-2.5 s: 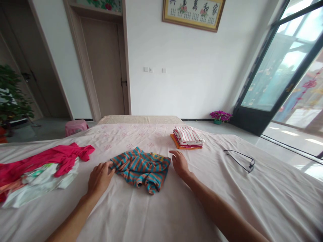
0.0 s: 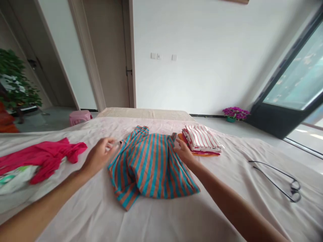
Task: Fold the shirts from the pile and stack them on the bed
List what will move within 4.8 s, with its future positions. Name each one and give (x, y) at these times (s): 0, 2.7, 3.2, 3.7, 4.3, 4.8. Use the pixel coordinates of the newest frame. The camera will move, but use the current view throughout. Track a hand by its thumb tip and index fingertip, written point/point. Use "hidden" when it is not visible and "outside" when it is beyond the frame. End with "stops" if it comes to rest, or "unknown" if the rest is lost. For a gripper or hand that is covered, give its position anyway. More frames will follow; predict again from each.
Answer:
teal and orange striped shirt: (150, 165) (142, 152) (141, 158) (137, 163) stops
left hand: (116, 146)/(115, 140) (98, 162)/(96, 159) (84, 187)/(91, 175) (97, 171)/(99, 166) (115, 147)/(113, 141) (114, 154)/(114, 146)
right hand: (175, 148)/(174, 140) (182, 166)/(175, 162) (186, 170)/(181, 171) (184, 160)/(173, 157) (159, 144)/(161, 138) (160, 147)/(162, 140)

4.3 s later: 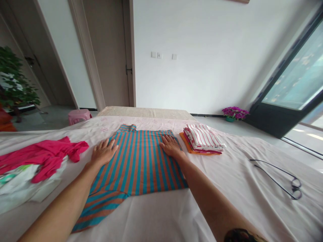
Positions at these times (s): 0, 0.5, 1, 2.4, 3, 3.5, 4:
teal and orange striped shirt: (139, 162) (139, 162) (139, 162) (145, 150) (143, 155) (141, 164) (141, 163)
left hand: (117, 146)/(114, 140) (117, 152)/(117, 145) (107, 169)/(110, 157) (109, 150)/(106, 147) (93, 169)/(99, 159) (103, 170)/(112, 160) (108, 158)/(110, 151)
right hand: (161, 143)/(163, 137) (162, 146)/(164, 139) (168, 160)/(169, 149) (177, 154)/(179, 156) (187, 160)/(183, 150) (181, 164)/(175, 157) (172, 169)/(165, 164)

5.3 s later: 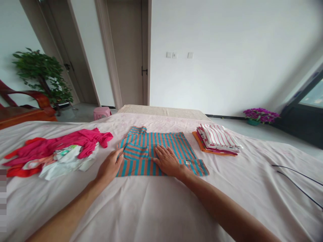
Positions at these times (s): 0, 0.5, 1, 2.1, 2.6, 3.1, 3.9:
left hand: (122, 155)/(123, 149) (111, 169)/(109, 170) (119, 163)/(116, 163) (114, 167)/(112, 171) (125, 161)/(123, 162) (134, 160)/(132, 151) (127, 156)/(121, 148)
right hand: (154, 159)/(155, 149) (178, 163)/(177, 153) (190, 155)/(189, 147) (184, 161)/(187, 161) (186, 159)/(191, 161) (200, 165)/(201, 164) (195, 156)/(197, 159)

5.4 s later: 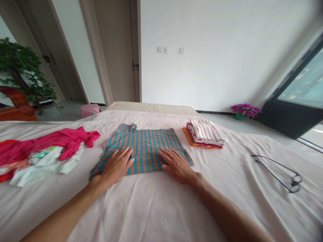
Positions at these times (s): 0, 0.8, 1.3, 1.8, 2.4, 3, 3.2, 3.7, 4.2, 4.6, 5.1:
teal and orange striped shirt: (145, 151) (143, 151) (142, 152) (145, 155) stops
left hand: (132, 159)/(134, 150) (123, 131)/(123, 130) (126, 136)/(126, 135) (124, 149)/(123, 149) (112, 153)/(113, 151) (108, 158)/(111, 157) (102, 163)/(110, 158) (108, 141)/(111, 140) (113, 148)/(117, 146) (119, 152)/(121, 154) (116, 154)/(120, 153)
right hand: (164, 166)/(159, 153) (172, 156)/(170, 147) (172, 156)/(170, 148) (174, 138)/(169, 133) (175, 137)/(174, 138) (178, 143)/(177, 144) (180, 146)/(177, 146) (179, 148)/(173, 145) stops

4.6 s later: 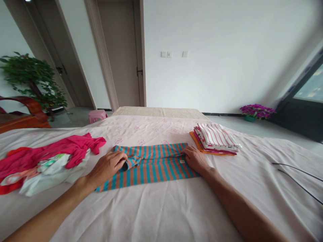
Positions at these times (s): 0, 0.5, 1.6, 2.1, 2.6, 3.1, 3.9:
left hand: (124, 161)/(126, 162) (122, 163)/(126, 162) (111, 168)/(114, 167) (109, 171)/(114, 173) (125, 153)/(127, 155) (130, 157)/(127, 148) (132, 153)/(128, 146)
right hand: (188, 155)/(181, 153) (186, 154)/(182, 153) (132, 169)/(132, 167) (140, 172)/(136, 172) (171, 156)/(164, 154) (193, 155)/(188, 157) (171, 149)/(173, 142)

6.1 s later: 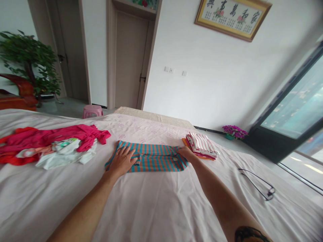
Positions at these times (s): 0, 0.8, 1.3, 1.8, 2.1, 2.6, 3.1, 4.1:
teal and orange striped shirt: hidden hidden (138, 155) (141, 156) (143, 156) (156, 158) (145, 157) (145, 155)
left hand: (136, 158)/(135, 150) (135, 158)/(135, 150) (141, 159)/(142, 150) (141, 158)/(143, 151) (145, 163)/(147, 155) (145, 147)/(148, 149) (134, 144)/(138, 151) (136, 158)/(131, 149)

